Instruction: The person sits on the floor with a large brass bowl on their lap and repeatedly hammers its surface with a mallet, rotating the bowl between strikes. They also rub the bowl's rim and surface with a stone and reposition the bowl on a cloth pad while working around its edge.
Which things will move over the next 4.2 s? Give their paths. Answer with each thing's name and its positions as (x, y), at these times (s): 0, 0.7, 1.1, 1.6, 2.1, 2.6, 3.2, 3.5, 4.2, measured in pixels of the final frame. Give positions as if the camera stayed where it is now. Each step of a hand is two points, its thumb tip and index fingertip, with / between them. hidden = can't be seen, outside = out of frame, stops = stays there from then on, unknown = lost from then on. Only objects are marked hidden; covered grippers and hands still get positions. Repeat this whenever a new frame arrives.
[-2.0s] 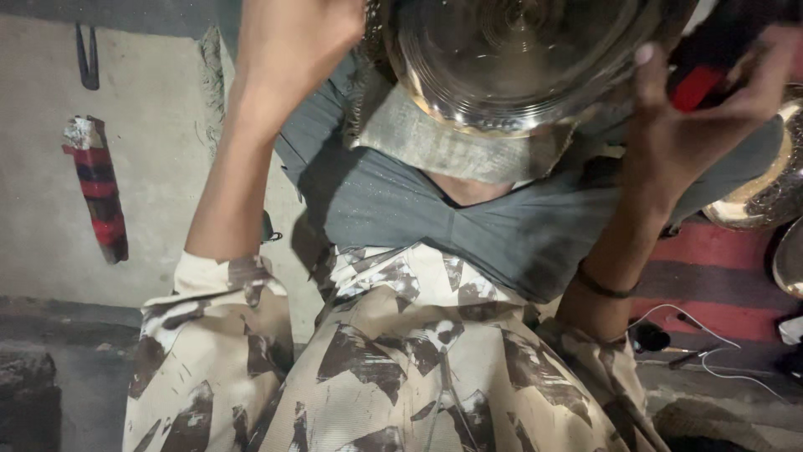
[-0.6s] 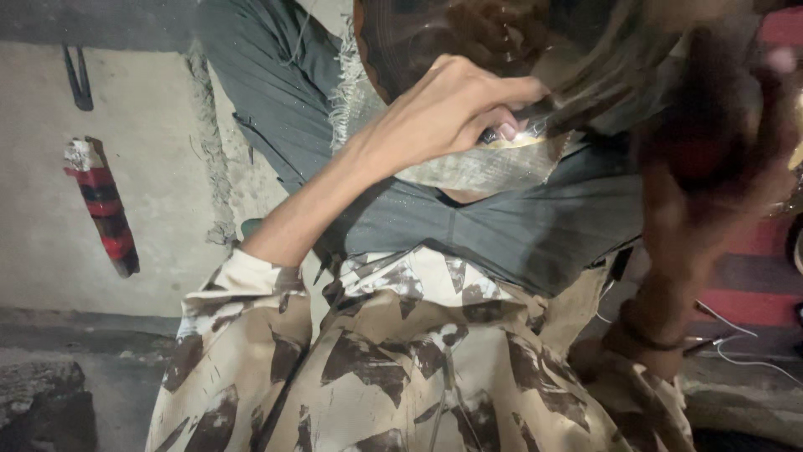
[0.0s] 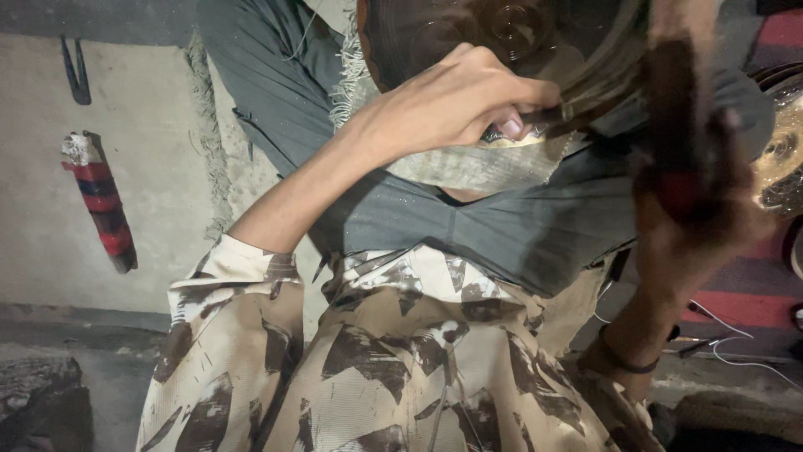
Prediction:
wooden mallet stick with red and black grip: (678, 94) (670, 52) (591, 53) (696, 77) (678, 94) (654, 85) (579, 53) (637, 53) (640, 114)
small metal punch: (540, 116) (512, 85) (508, 82) (532, 115) (534, 111) (529, 108) (490, 77) (511, 80) (531, 108)
left hand: (518, 119)/(558, 98) (489, 100)/(510, 71) (483, 103)/(508, 76) (501, 124)/(530, 106) (496, 110)/(543, 99) (493, 106)/(534, 90) (476, 104)/(484, 70) (477, 104)/(508, 69) (518, 121)/(532, 99)
right hand: (643, 172)/(743, 133) (635, 138)/(646, 75) (624, 139)/(616, 29) (592, 169)/(662, 110) (602, 178)/(697, 128) (600, 175)/(643, 85) (608, 134)/(590, 59) (619, 160)/(621, 72) (587, 186)/(664, 143)

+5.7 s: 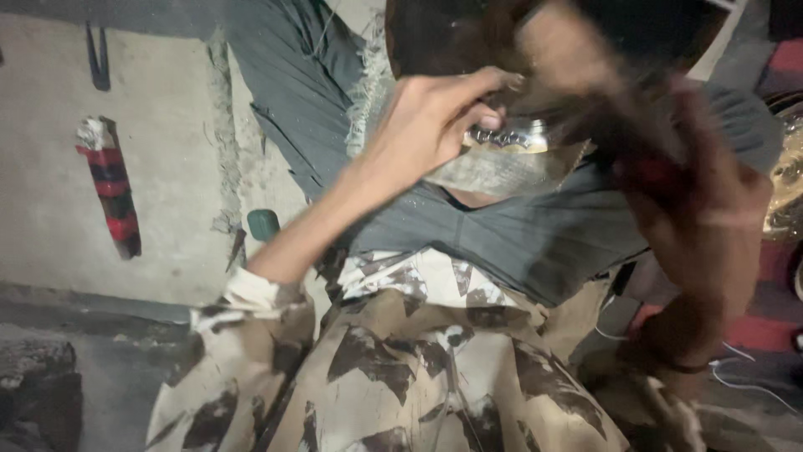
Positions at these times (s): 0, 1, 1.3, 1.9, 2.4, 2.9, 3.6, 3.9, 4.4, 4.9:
wooden mallet stick with red and black grip: (605, 100) (640, 128) (689, 85) (738, 105) (757, 144) (752, 145) (681, 139) (744, 196) (751, 132) (739, 78)
small metal punch: (508, 95) (527, 113) (514, 88) (535, 96) (534, 105) (548, 127) (545, 117) (548, 124) (544, 112) (503, 80)
left hand: (498, 110)/(511, 83) (500, 116)/(537, 98) (488, 104)/(523, 66) (522, 118)/(543, 83) (502, 111)/(533, 93) (519, 132)/(548, 114) (520, 129)/(544, 107) (509, 123)/(549, 109) (513, 118)/(536, 97) (495, 106)/(497, 67)
right hand: (626, 183)/(675, 114) (590, 193)/(653, 165) (617, 135)/(703, 109) (659, 165)/(782, 126) (647, 182)/(720, 120) (647, 184)/(734, 137) (608, 203)/(692, 181) (632, 209)/(733, 178) (633, 150)/(758, 63) (642, 132)/(626, 84)

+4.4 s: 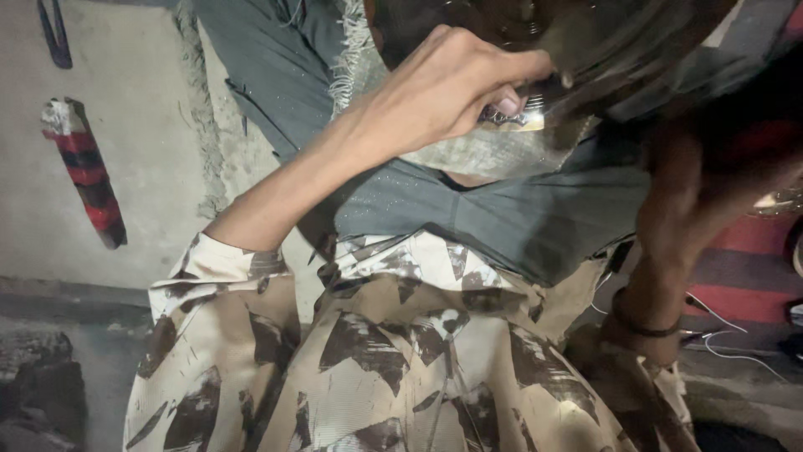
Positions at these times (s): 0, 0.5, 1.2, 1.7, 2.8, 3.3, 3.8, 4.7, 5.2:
wooden mallet stick with red and black grip: (768, 107) (759, 45) (715, 113) (702, 83) (755, 42) (587, 60) (590, 83) (709, 204) (718, 114)
small metal punch: (545, 85) (501, 51) (549, 109) (546, 95) (495, 61) (496, 63) (530, 83) (543, 108) (530, 90)
left hand: (511, 93)/(536, 69) (492, 81)/(494, 37) (511, 119)/(548, 90) (510, 100)/(554, 72) (478, 81)/(492, 45) (457, 84)/(492, 44) (508, 89)/(545, 65) (500, 101)/(554, 82) (477, 86)/(532, 65)
right hand: (638, 126)/(783, 29) (649, 106)/(635, 53) (597, 181)/(699, 147) (634, 189)/(758, 155) (678, 114)/(733, 67) (667, 127)/(674, 82) (614, 170)/(699, 104) (627, 183)/(745, 194) (599, 159)/(658, 99)

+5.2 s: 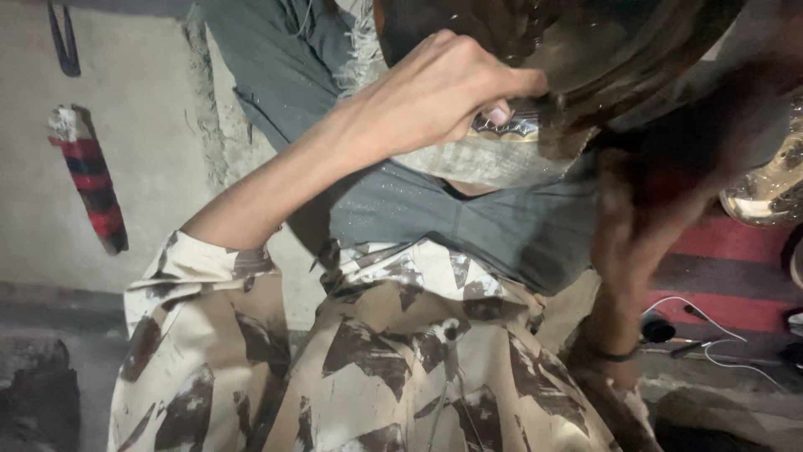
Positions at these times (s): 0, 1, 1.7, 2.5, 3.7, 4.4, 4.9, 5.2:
wooden mallet stick with red and black grip: (715, 126) (616, 68) (686, 122) (701, 111) hidden (735, 124) (708, 124) (719, 118)
small metal punch: (532, 100) (464, 62) (416, 153) (466, 152) (518, 68) (547, 115) (523, 93) (526, 92)
left hand: (479, 96)/(534, 77) (468, 71)/(482, 38) (419, 158)/(410, 136) (472, 167)/(475, 149) (536, 91)/(548, 55) (517, 110)/(551, 99) (514, 107)/(525, 83) (512, 109)/(529, 79)
right hand: (599, 169)/(657, 111) (626, 140)/(679, 64) (618, 152)/(667, 139) (617, 134)/(660, 128) unknown

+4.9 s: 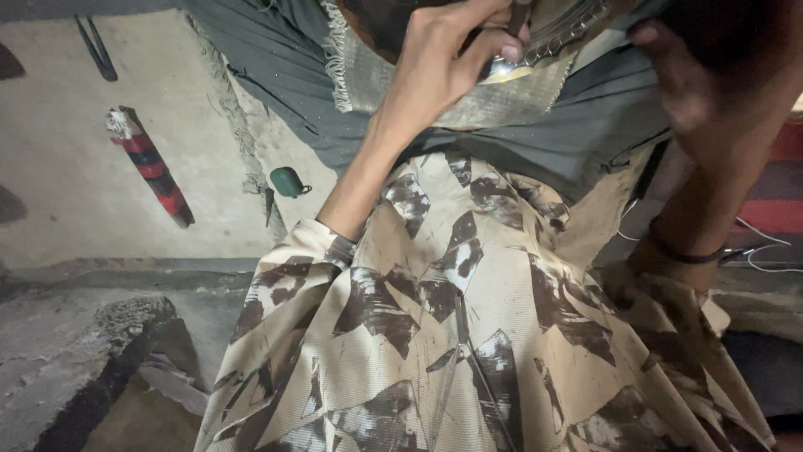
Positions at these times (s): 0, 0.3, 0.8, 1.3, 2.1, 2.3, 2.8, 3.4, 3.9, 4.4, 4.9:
wooden mallet stick with red and black grip: (728, 19) (745, 8) (673, 19) (736, 34) (590, 15) (587, 4) (603, 9) (620, 39) (713, 36) (666, 18) outside
small metal punch: (518, 20) (522, 17) (555, 42) (539, 25) (511, 34) (504, 28) (515, 25) (545, 47) (545, 30) (514, 18) (483, 21)
left hand: (511, 37)/(519, 9) (509, 39)/(523, 3) (513, 44)/(566, 22) (525, 27)/outside (506, 40)/outside (496, 40)/outside (513, 32)/outside (532, 37)/(574, 10) (530, 25)/(563, 3) (493, 36)/outside (477, 43)/(479, 13)
right hand: (666, 61)/(699, 13) (697, 58)/(722, 8) (668, 72)/(687, 16) (689, 66)/(733, 15) (678, 60)/(686, 3) (670, 63)/(686, 6) (662, 70)/outside (612, 94)/(664, 27) (662, 70)/(779, 16) (628, 65)/outside (613, 30)/outside

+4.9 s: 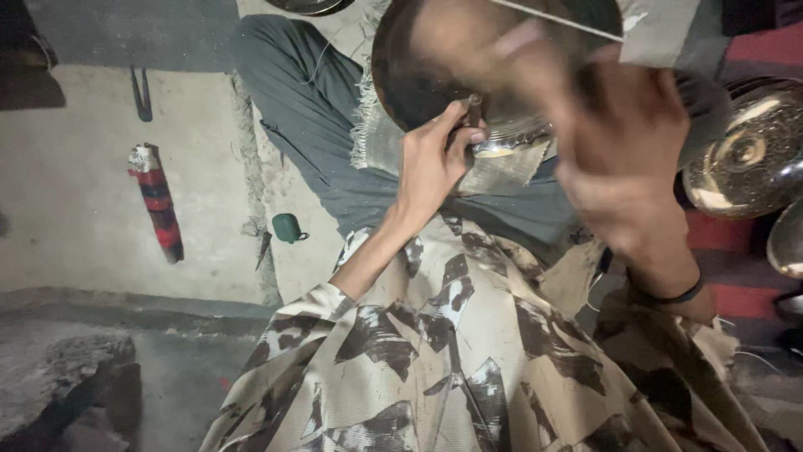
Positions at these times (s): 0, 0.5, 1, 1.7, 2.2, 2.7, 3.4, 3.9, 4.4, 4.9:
wooden mallet stick with red and black grip: (521, 65) (665, 81) (554, 123) (661, 82) (554, 52) (602, 81) (638, 96) (608, 116) (684, 75) (617, 84)
small metal punch: (474, 113) (500, 110) (514, 121) (507, 116) (473, 106) (500, 114) (511, 117) (517, 133) (496, 106) (489, 111)
left hand: (469, 129)/(472, 107) (489, 123)/(504, 100) (491, 131)/(525, 112) (482, 118)/(510, 103) (469, 120)/(474, 89) (477, 125)/(504, 100) (492, 122)/(525, 108) (482, 133)/(524, 118) (479, 123)/(492, 97) (462, 125)/(486, 101)
right hand: (576, 131)/(519, 79) (577, 133)/(624, 61) (566, 166)/(585, 108) (567, 128)/(599, 75) (576, 116)/(552, 58) (581, 125)/(598, 86) (593, 162)/(670, 98) (562, 160)/(588, 125) (618, 124)/(758, 72) (559, 144)/(610, 57)

